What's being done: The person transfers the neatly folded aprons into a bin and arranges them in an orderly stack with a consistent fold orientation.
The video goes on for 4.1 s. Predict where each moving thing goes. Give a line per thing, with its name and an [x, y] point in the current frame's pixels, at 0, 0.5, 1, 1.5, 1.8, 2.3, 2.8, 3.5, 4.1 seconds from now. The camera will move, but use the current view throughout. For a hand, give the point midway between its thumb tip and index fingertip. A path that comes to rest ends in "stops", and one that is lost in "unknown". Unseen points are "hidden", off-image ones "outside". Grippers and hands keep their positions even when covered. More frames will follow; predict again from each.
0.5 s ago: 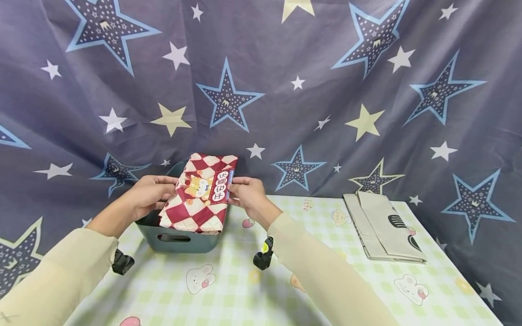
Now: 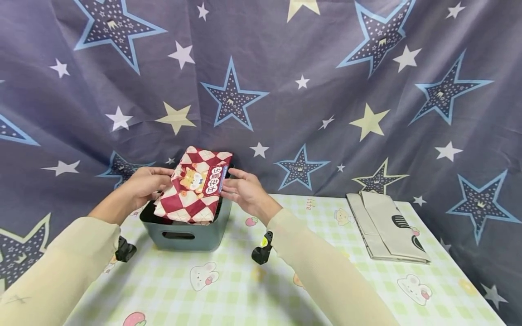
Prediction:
red and cream checkered folded apron: [196, 186] [194, 185] [199, 203] stops
left hand: [171, 178] [171, 178] [167, 178] [178, 180] [185, 181] [198, 180] [212, 175] [239, 177] [251, 185]
right hand: [221, 176] [219, 175] [225, 179] [236, 182] [243, 184] [260, 186] [281, 188] [314, 192] [349, 193]

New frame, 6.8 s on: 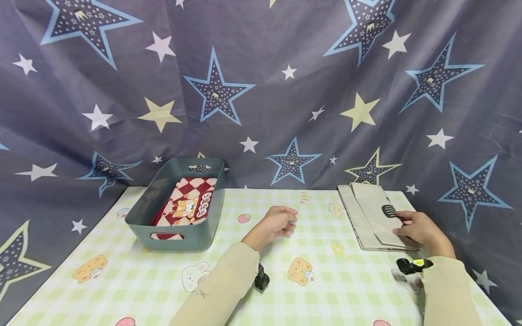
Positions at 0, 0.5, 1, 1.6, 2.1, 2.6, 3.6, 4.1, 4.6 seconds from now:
beige folded apron with black utensil print: [376, 216] [370, 215] [362, 215] [350, 218] [344, 218] [342, 218] [339, 213] [334, 207] [325, 201]
left hand: [291, 216] [301, 215] [311, 218] [316, 218] [310, 217] [310, 216] [310, 209] [305, 204] [295, 198]
right hand: [387, 221] [382, 221] [372, 221] [360, 222] [354, 218] [354, 219] [351, 213] [347, 208] [337, 202]

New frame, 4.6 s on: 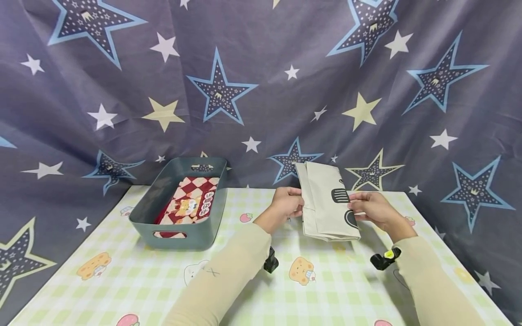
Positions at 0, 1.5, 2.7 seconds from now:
beige folded apron with black utensil print: [327, 201] [277, 184] [227, 180]
left hand: [297, 197] [247, 180] [198, 175]
right hand: [339, 202] [295, 183] [248, 178]

